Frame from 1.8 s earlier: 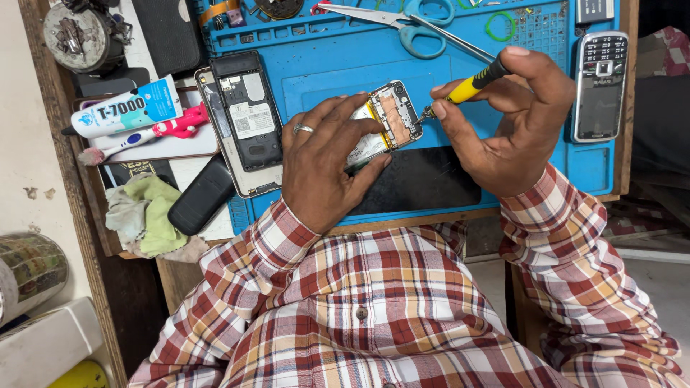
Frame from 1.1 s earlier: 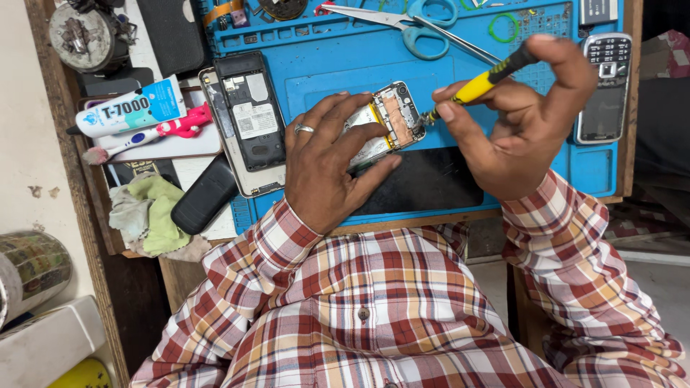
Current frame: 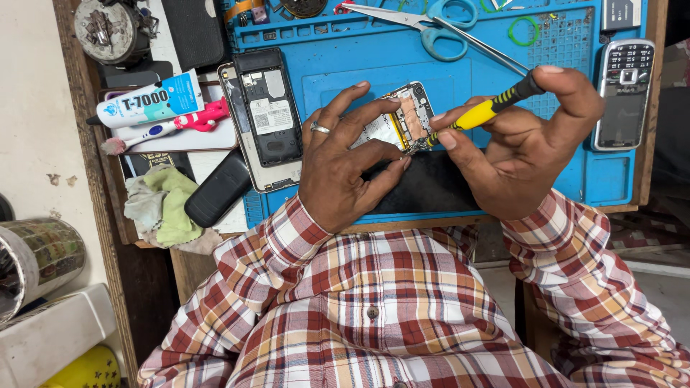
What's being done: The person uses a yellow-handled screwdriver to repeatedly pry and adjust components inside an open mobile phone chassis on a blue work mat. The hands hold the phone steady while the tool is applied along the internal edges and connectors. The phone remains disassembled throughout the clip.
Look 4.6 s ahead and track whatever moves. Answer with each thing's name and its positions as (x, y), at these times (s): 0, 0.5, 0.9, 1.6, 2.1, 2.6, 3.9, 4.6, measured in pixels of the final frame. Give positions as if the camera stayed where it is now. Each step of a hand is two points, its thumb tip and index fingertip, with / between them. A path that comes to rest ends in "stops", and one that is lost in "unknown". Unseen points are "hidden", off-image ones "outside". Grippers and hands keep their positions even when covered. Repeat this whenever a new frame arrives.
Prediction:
yellow and black screwdriver: (475, 115) (468, 123) (465, 125) (462, 130) (456, 140) (479, 126) (480, 101) (475, 105)
left hand: (405, 165)/(394, 162) (405, 165)/(394, 164) (404, 165)/(394, 164) (402, 167)/(391, 167) (403, 167)/(394, 164) (409, 170)/(402, 162) (404, 160)/(390, 137) (402, 161)/(390, 138)
right hand: (446, 131)/(466, 123) (436, 137)/(463, 126) (435, 140)/(462, 127) (431, 138)/(456, 114) (433, 152)/(496, 111) (446, 135)/(475, 137) (457, 110)/(521, 74) (455, 112)/(517, 80)

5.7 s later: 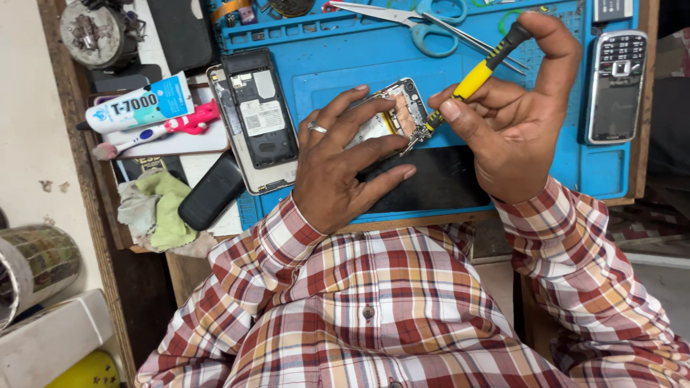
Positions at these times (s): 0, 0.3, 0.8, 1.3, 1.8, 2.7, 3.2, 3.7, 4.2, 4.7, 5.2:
yellow and black screwdriver: (473, 80) (472, 83) (470, 104) (454, 130) (481, 110) (434, 128) (448, 119) (475, 131) (468, 138) (466, 143) (475, 141)
left hand: (409, 176)/(400, 148) (403, 164)/(395, 156) (404, 165)/(390, 161) (399, 165)/(387, 162) (400, 163)/(393, 135) (384, 158)/(389, 148) (403, 175)/(398, 164) (404, 172)/(393, 165) stops
right hand: (454, 99)/(532, 18) (451, 101)/(526, 24) (449, 122)/(527, 62) (432, 145)/(505, 98) (449, 119)/(537, 74) (422, 142)/(460, 88) (428, 140)/(485, 81) (443, 140)/(521, 91) (436, 146)/(523, 108) (438, 145)/(527, 115) (444, 146)/(539, 114)

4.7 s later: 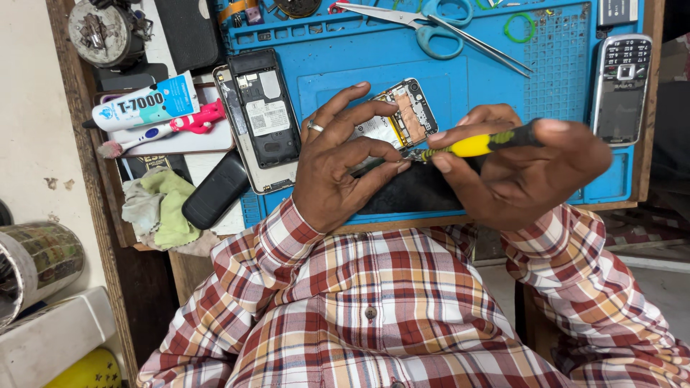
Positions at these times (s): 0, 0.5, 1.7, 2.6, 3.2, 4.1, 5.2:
yellow and black screwdriver: (471, 145) (479, 143) (503, 87) (486, 88) (482, 87) (509, 70) (525, 45)
left hand: (404, 173)/(395, 165) (404, 174)/(396, 166) (401, 166)/(393, 136) (393, 159)/(393, 133) (396, 160)/(394, 133) (400, 159)/(392, 130) unknown
right hand: (442, 147)/(532, 118) (448, 148)/(545, 118) (475, 103)/(562, 57) (464, 96)/(539, 54) (462, 95)/(532, 51) (478, 87)/(574, 35) (494, 71)/(575, 7)

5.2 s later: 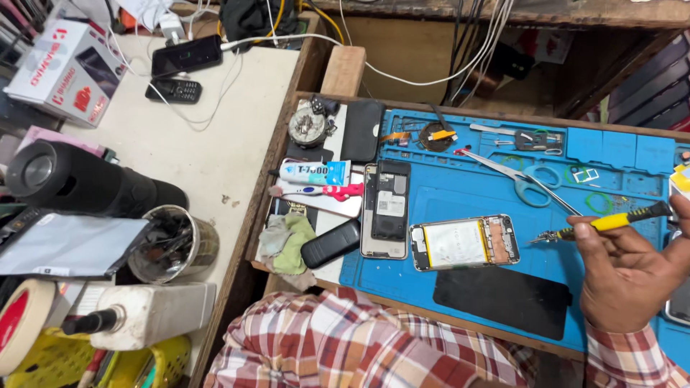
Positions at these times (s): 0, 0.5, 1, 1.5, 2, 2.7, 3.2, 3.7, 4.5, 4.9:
yellow and black screwdriver: (610, 222) (590, 233) (578, 242) (570, 242) (575, 241) (585, 242) (572, 246) (564, 245) stops
right hand: (580, 233)/(656, 208) (569, 242)/(646, 217) (556, 244)/(624, 224) (548, 244)/(615, 224) (554, 242)/(626, 225) (557, 243)/(635, 225) (551, 246)/(620, 233) (545, 245)/(609, 231) (544, 243)/(606, 228) (541, 250)/(598, 223)

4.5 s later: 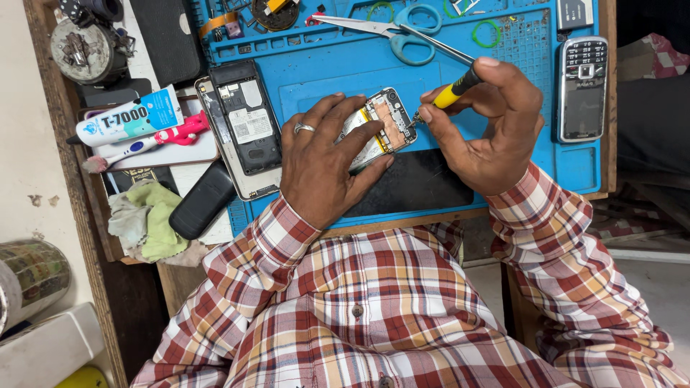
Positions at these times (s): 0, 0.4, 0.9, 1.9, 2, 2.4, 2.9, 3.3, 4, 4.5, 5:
yellow and black screwdriver: (446, 97) (442, 95) (443, 88) (436, 92) (434, 95) (430, 94) (429, 95) (425, 97) (424, 98) (436, 94) (419, 103)
open phone chassis with white battery: (364, 135) (364, 134) (364, 136) (364, 134) (360, 131) (352, 128) stops
right hand: (429, 103)/(483, 61) (427, 112)/(472, 57) (425, 115)/(473, 55) (423, 120)/(464, 59) (419, 113)/(460, 54) (415, 114)/(450, 61) (414, 117)/(447, 67) (412, 121)/(444, 69) (414, 118)/(438, 69) (421, 112)/(462, 60) (406, 121)/(429, 86)

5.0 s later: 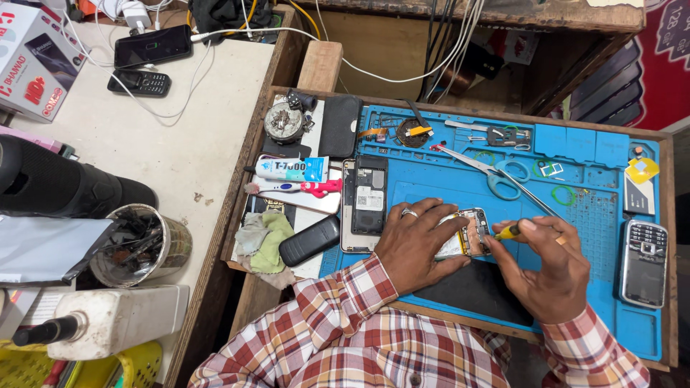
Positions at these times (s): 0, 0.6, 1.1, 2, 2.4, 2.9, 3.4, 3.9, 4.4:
right hand: (491, 242)/(525, 222) (496, 240)/(532, 224) (492, 239)/(524, 225) (500, 243)/(536, 213) (498, 237)/(541, 220) (495, 242)/(527, 227) (501, 243)/(540, 215) (499, 244)/(527, 221) (492, 243)/(523, 225)

